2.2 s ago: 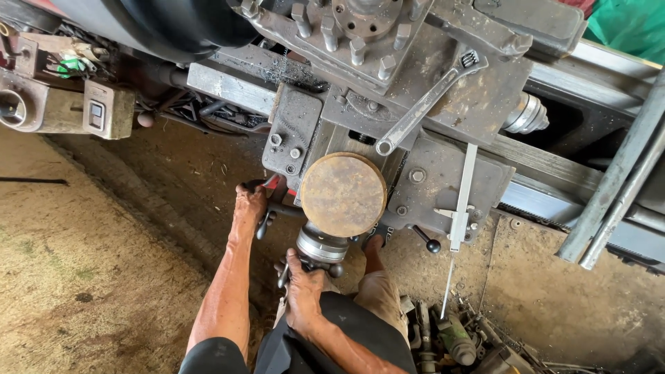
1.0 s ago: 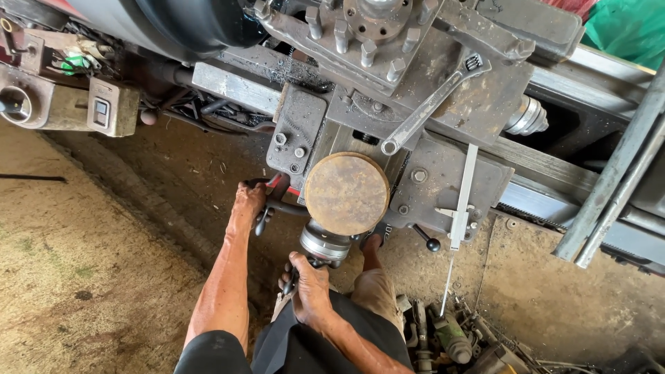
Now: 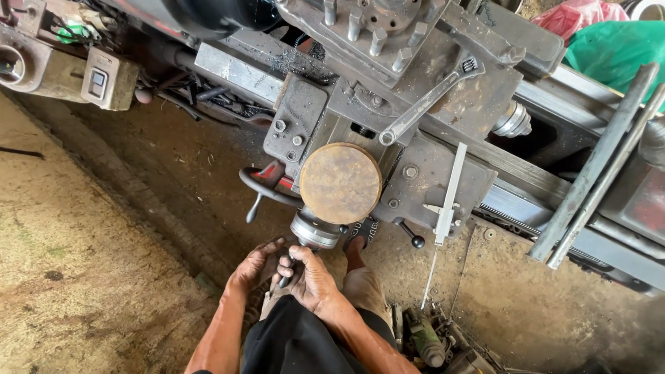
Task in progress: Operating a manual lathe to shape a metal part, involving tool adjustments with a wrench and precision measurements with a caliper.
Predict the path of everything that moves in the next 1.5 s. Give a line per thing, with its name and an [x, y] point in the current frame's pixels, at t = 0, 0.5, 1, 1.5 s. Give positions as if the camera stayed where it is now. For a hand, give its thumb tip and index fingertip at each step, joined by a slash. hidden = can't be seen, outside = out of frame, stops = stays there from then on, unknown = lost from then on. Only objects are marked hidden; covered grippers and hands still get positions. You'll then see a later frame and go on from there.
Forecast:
left hand: [282, 242]/[291, 244] [296, 235]/[295, 249] [303, 246]/[309, 236] [309, 255]/[318, 234]
right hand: [290, 251]/[295, 256] [296, 254]/[296, 255] [307, 258]/[296, 256] [328, 285]/[317, 283]

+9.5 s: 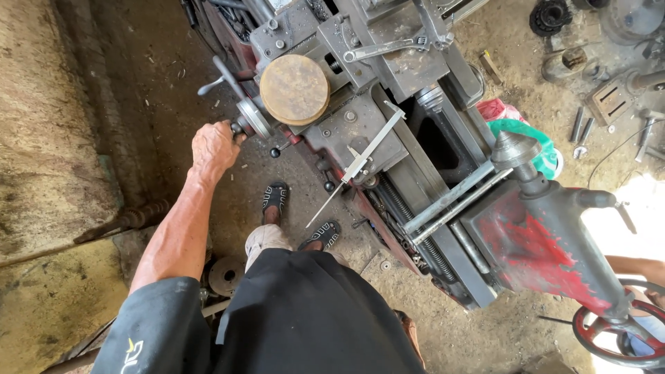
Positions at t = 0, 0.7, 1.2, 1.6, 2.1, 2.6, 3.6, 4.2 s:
cross-slide crank with silver dial: [246, 123] [246, 123] [245, 123] [246, 123] [248, 129] [248, 131] [245, 141] [249, 129]
left hand: [246, 140]/[229, 127] [235, 146]/[226, 122] [239, 150]/[227, 123] [241, 152]/[228, 125] [243, 161]/[227, 126] [249, 161]/[224, 130] [227, 145]/[222, 145] [253, 158]/[240, 160]

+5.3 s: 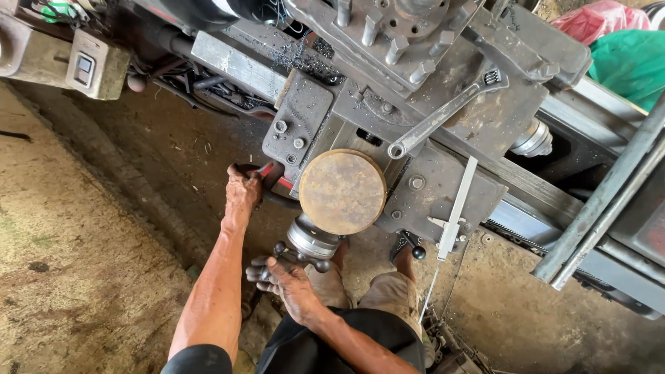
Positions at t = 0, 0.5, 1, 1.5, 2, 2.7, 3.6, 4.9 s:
left hand: [252, 182]/[253, 179] [251, 189]/[250, 180] [248, 191]/[251, 186] [243, 176]/[252, 179] [245, 178]/[255, 180] [235, 219]/[242, 226] [295, 261]/[307, 248] [313, 277]/[306, 256]
right hand: [271, 261]/[259, 265] [279, 242]/[277, 255] [274, 246]/[281, 254] [274, 253]/[280, 259] [277, 260]/[287, 265] [290, 268]/[290, 267] [307, 277]/[293, 273] [490, 368]/[467, 347]

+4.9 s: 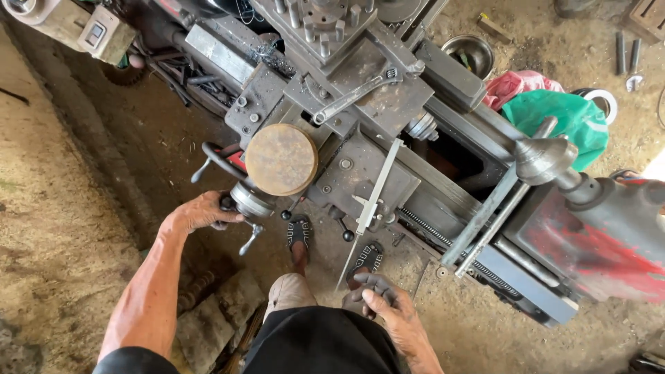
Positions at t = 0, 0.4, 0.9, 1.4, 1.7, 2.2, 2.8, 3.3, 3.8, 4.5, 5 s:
left hand: [244, 218]/[244, 206] [249, 220]/[241, 202] [248, 221]/[232, 208] [252, 219]/[226, 204] [250, 220]/[229, 209] [250, 220]/[236, 216] [254, 225]/[246, 221] [262, 224]/[242, 215] [265, 226]/[239, 215] [277, 230]/[236, 210] [257, 220]/[218, 216]
right hand: [364, 289]/[354, 278] [384, 303]/[373, 293] [398, 309]/[386, 300] [408, 315]/[395, 305] [414, 318]/[401, 308] [420, 320]/[406, 309] [418, 317]/[405, 307] [420, 256]/[415, 249] [421, 62]/[421, 61] [420, 61]/[427, 69] [420, 64]/[425, 73]

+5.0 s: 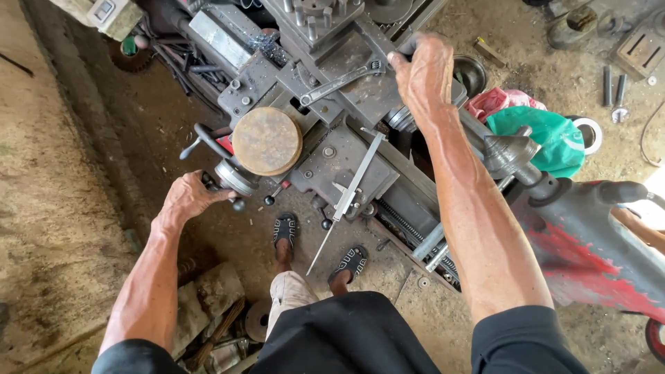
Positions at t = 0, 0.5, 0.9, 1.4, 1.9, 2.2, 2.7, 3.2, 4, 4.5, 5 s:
cross-slide crank with silver dial: [232, 182] [230, 182] [232, 182] [232, 183] [231, 183] [230, 183] [231, 182] [230, 182] [225, 169] [232, 176] [230, 187]
left hand: [235, 196]/[197, 190] [238, 196]/[202, 176] [241, 197]/[208, 193] [240, 197]/[216, 199] [238, 200]/[216, 188] [237, 204]/[212, 187] [239, 213]/[214, 191] [235, 208]/[216, 186] [218, 188]/[205, 196] [211, 174]/[209, 169] [197, 132]/[208, 121]
right hand: [395, 58]/[398, 66] [397, 58]/[400, 64] [396, 59]/[400, 64] [396, 60]/[401, 66] [396, 61]/[401, 66] [397, 62]/[401, 67] [395, 58]/[402, 62] [394, 57]/[396, 62] [234, 202]/[242, 206] [188, 175]/[196, 184] [203, 184]/[197, 190]

